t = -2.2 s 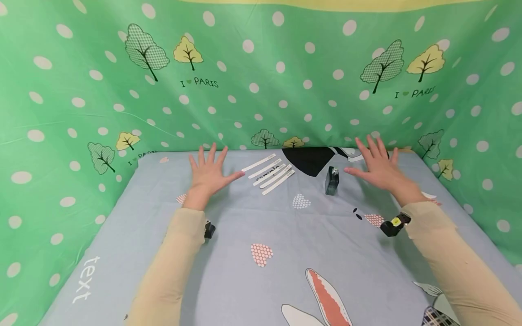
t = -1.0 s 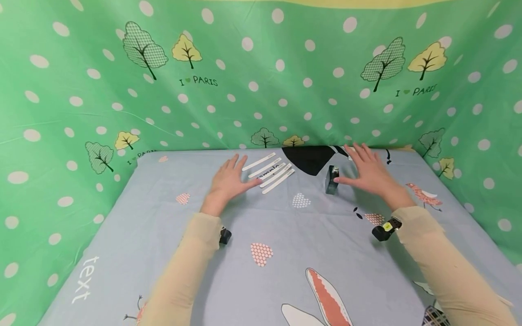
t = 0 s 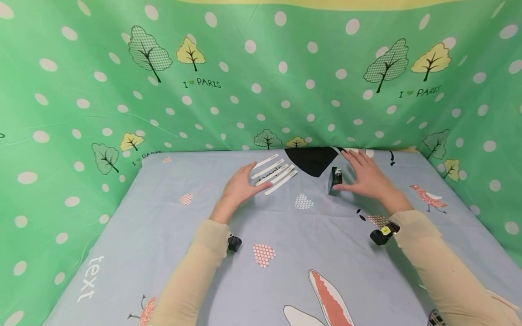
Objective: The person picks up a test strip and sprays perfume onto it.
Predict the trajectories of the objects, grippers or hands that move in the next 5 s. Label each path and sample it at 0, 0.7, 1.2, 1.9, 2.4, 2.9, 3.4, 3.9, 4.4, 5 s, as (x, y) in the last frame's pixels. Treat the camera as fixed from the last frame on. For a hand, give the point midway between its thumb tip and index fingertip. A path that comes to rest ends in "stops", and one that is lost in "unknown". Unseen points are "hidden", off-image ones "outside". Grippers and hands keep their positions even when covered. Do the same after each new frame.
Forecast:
white paper test strip: (281, 183) (281, 183) (281, 183) (281, 183) (281, 183) (282, 182) (282, 182) (283, 181) (284, 181) (282, 172)
left hand: (260, 172) (260, 180) (263, 186) (264, 189) (265, 190) (267, 193) (265, 194) (266, 193) (265, 192) (261, 185)

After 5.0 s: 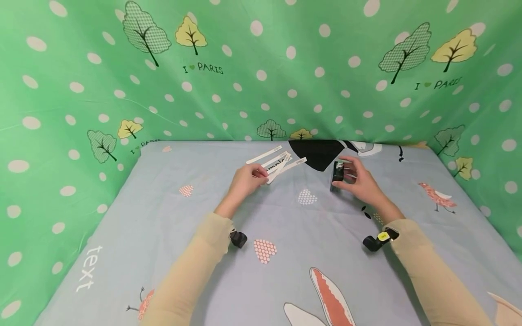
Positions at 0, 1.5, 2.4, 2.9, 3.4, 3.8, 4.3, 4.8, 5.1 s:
dark glass perfume bottle: (338, 174) (323, 172) (314, 171) (320, 170) (327, 172) (332, 173) (336, 175) stops
white paper test strip: (287, 168) (272, 161) (267, 158) (258, 153) (244, 150) (234, 148) (226, 148) (217, 149) (212, 151)
left hand: (264, 179) (251, 172) (245, 170) (236, 167) (224, 164) (214, 162) (206, 163) (198, 163) (194, 164)
right hand: (336, 170) (317, 164) (303, 168) (310, 166) (317, 167) (323, 169) (326, 171) stops

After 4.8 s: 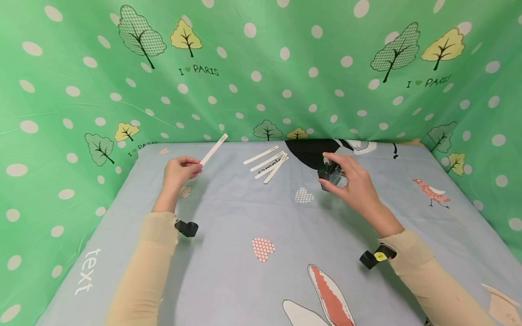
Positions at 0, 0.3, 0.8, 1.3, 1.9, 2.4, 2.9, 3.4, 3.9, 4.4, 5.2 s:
white paper test strip: (214, 149) (209, 151) (204, 154) (198, 155) (194, 163) stops
left hand: (195, 164) (191, 165) (188, 168) (181, 169) (176, 174) (172, 175) (169, 177) (170, 175) (175, 173) (181, 172) (197, 170)

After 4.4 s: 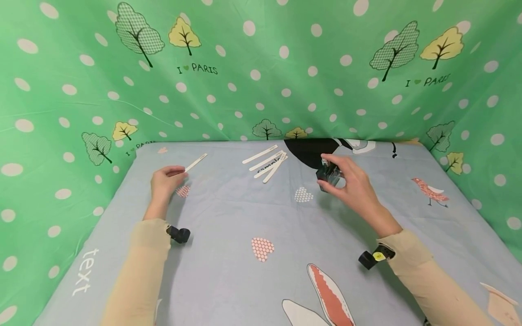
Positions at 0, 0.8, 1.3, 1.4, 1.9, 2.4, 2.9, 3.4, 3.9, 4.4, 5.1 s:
left hand: (180, 172) (195, 170) (202, 171) (204, 171) (217, 172) (229, 171) (240, 171) (248, 172) (254, 175) (259, 176) (262, 180)

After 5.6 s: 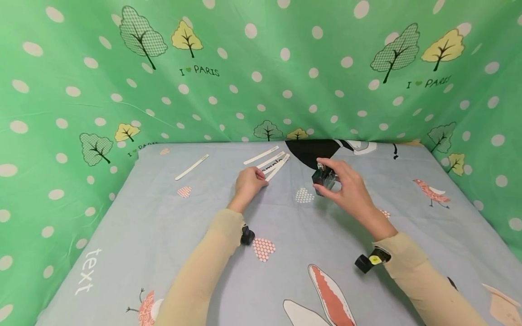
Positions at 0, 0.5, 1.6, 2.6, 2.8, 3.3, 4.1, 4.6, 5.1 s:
dark glass perfume bottle: (324, 177) (324, 177) (321, 178) (312, 175) (312, 175) (315, 175) (318, 176) stops
white paper test strip: (277, 168) (281, 174) (275, 164) (273, 161) (272, 161) (261, 157) (240, 157) (232, 159) (224, 161)
left hand: (262, 182) (261, 182) (253, 172) (250, 169) (248, 168) (239, 167) (219, 168) (209, 169) (201, 172)
right hand: (315, 174) (316, 174) (312, 174) (303, 171) (303, 171) (304, 171) (307, 171) stops

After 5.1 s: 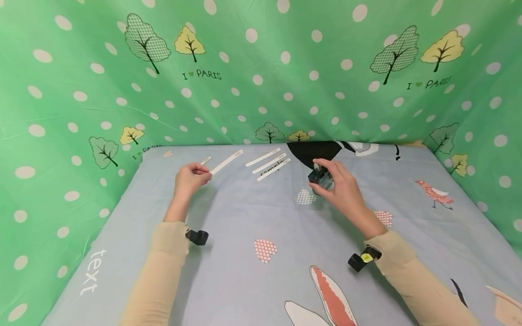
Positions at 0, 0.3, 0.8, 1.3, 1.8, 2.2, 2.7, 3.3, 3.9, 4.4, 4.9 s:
white paper test strip: (224, 163) (217, 163) (209, 168) (206, 173) stops
left hand: (204, 173) (197, 175) (189, 179) (183, 183) (181, 181) (185, 177) (196, 173) (217, 171) (239, 172) (253, 173) (254, 178)

